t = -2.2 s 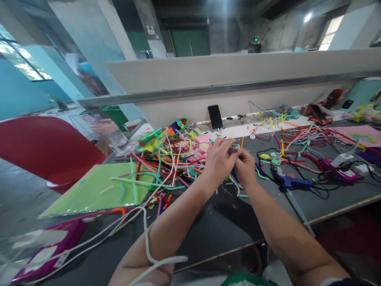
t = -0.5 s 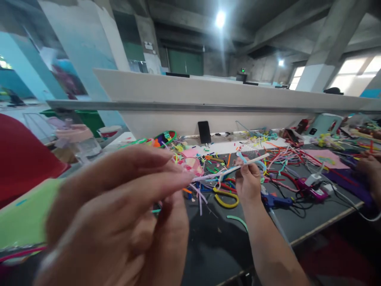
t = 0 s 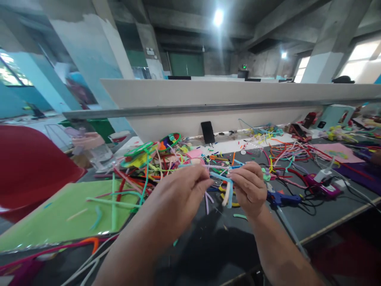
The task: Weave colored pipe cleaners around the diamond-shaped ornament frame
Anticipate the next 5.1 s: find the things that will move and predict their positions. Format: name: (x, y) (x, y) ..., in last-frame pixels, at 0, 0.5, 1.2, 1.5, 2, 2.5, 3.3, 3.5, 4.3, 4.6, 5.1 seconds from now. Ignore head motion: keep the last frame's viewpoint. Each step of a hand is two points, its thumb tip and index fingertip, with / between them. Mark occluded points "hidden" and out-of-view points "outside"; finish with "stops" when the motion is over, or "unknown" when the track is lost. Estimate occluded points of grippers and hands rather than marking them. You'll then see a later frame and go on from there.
blue and green woven pipe cleaner ornament: (225, 178) (229, 172) (228, 177) (226, 186) (221, 192) (222, 196) (224, 191) stops
left hand: (210, 184)/(211, 184) (214, 181)/(216, 184) (215, 175)/(216, 170) (215, 169)/(217, 158) (213, 167)/(217, 167) (213, 167)/(216, 164) (213, 171)/(215, 174) (214, 170)/(215, 173) (216, 173)/(217, 177) (217, 171)/(218, 176) (217, 170)/(217, 174)
right hand: (234, 180)/(227, 178) (229, 185)/(223, 179) (227, 173)/(224, 171) (223, 171)/(221, 169) (214, 178)/(212, 175) (213, 178)/(211, 177) (219, 172)/(217, 172) (221, 170)/(218, 170) (225, 169)/(224, 172) (225, 169)/(223, 172) (223, 170)/(220, 170)

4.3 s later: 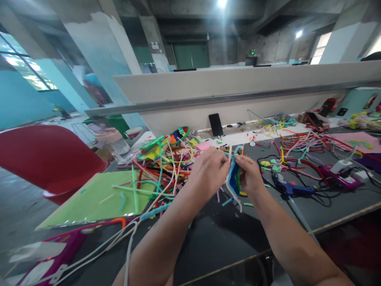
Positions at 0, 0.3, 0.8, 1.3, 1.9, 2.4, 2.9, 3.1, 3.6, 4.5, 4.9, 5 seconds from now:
blue and green woven pipe cleaner ornament: (235, 176) (235, 177) (234, 177) (233, 177) (234, 182) (235, 184) (227, 184) (229, 185) (238, 173) (236, 189) (249, 160) (247, 160)
left hand: (225, 162)/(226, 167) (227, 161)/(227, 166) (226, 159)/(227, 163) (225, 160)/(225, 160) (221, 163)/(219, 157) (219, 155)/(219, 154) (221, 162)/(217, 165) (217, 168)/(215, 168) (217, 163)/(212, 166) (224, 149)/(224, 147) (235, 153)/(232, 160) (236, 155)/(233, 159)
right hand: (235, 158)/(234, 162) (235, 159)/(233, 161) (233, 159)/(229, 160) (231, 160)/(230, 162) (227, 165)/(226, 167) (224, 167)/(227, 174) (218, 178)/(217, 184) (222, 178)/(217, 180) (236, 159)/(233, 160) (225, 167)/(225, 170) (263, 145)/(259, 148) (262, 146)/(258, 148)

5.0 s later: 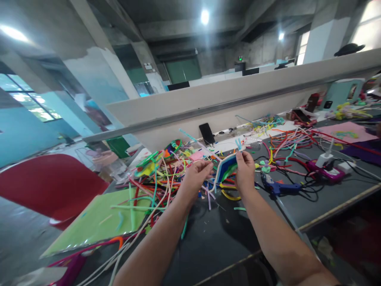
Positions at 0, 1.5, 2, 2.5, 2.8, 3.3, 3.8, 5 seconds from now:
blue and green woven pipe cleaner ornament: (227, 167) (218, 174) (213, 176) (227, 171) (215, 195) (221, 199) (217, 184) (210, 158)
left hand: (215, 164)/(214, 168) (216, 167)/(215, 166) (210, 170)/(209, 169) unknown
right hand: (238, 152)/(238, 153) (224, 160)/(221, 159) (218, 162)/(216, 164) (231, 156)/(231, 157) (211, 171)/(211, 176) (208, 179)/(210, 184) (222, 161)/(210, 172) (230, 154)/(230, 159)

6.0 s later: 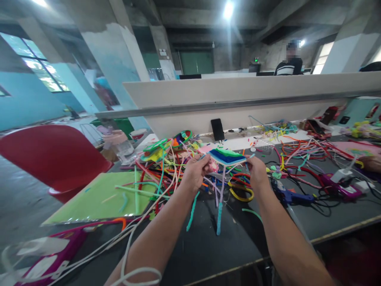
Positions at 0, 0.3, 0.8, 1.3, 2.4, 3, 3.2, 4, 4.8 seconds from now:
blue and green woven pipe cleaner ornament: (226, 157) (232, 165) (234, 170) (233, 173) (231, 173) (230, 174) (231, 174) (223, 165) (229, 172)
left hand: (211, 155)/(209, 160) (220, 160)/(218, 167) (231, 169)/(227, 175) (228, 168)/(225, 174) (225, 172)/(225, 172) (223, 170)/(223, 173) (223, 169)/(223, 173) (208, 158)/(204, 160) (218, 162)/(215, 166)
right hand: (248, 158)/(244, 157) (251, 159)/(247, 153) (228, 174)/(228, 158) (228, 177)/(227, 171) (228, 177)/(226, 173) (227, 177)/(227, 174) (227, 177)/(227, 174) (239, 160)/(235, 170) (235, 179)/(238, 180)

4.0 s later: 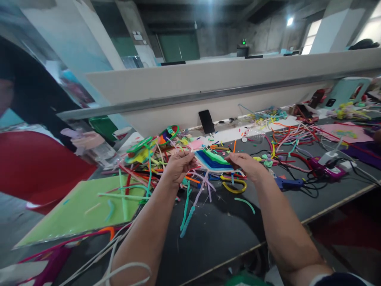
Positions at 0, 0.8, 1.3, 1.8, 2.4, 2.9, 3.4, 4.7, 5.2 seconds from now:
blue and green woven pipe cleaner ornament: (213, 160) (219, 167) (216, 156) (215, 157) (211, 159) stops
left hand: (195, 155)/(192, 158) (207, 158)/(204, 162) (200, 152)/(196, 154) (197, 163)/(194, 165) (203, 168)/(198, 164) (196, 167)/(195, 163) stops
right hand: (229, 155)/(226, 165) (226, 174)/(229, 174) (223, 160)/(222, 158) (217, 164)/(215, 169) (216, 169)/(214, 172) stops

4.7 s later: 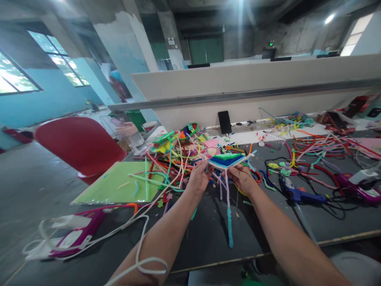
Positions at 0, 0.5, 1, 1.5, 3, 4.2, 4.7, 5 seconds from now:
blue and green woven pipe cleaner ornament: (226, 160) (227, 159) (227, 160) (226, 161) (237, 153) (228, 150) (222, 150) (218, 156)
left hand: (209, 161)/(208, 162) (210, 162)/(208, 161) (205, 160)/(207, 159) (209, 161)/(206, 164) (226, 170)/(229, 170) (241, 185)/(244, 178) (219, 165)/(218, 159) (212, 164)/(214, 164)
right hand: (230, 168)/(226, 168) (230, 168)/(227, 168) (230, 169)/(227, 170) (229, 169)/(226, 171) (240, 161)/(239, 163) (252, 154)/(247, 153) (242, 158)/(241, 156) (241, 161)/(240, 158)

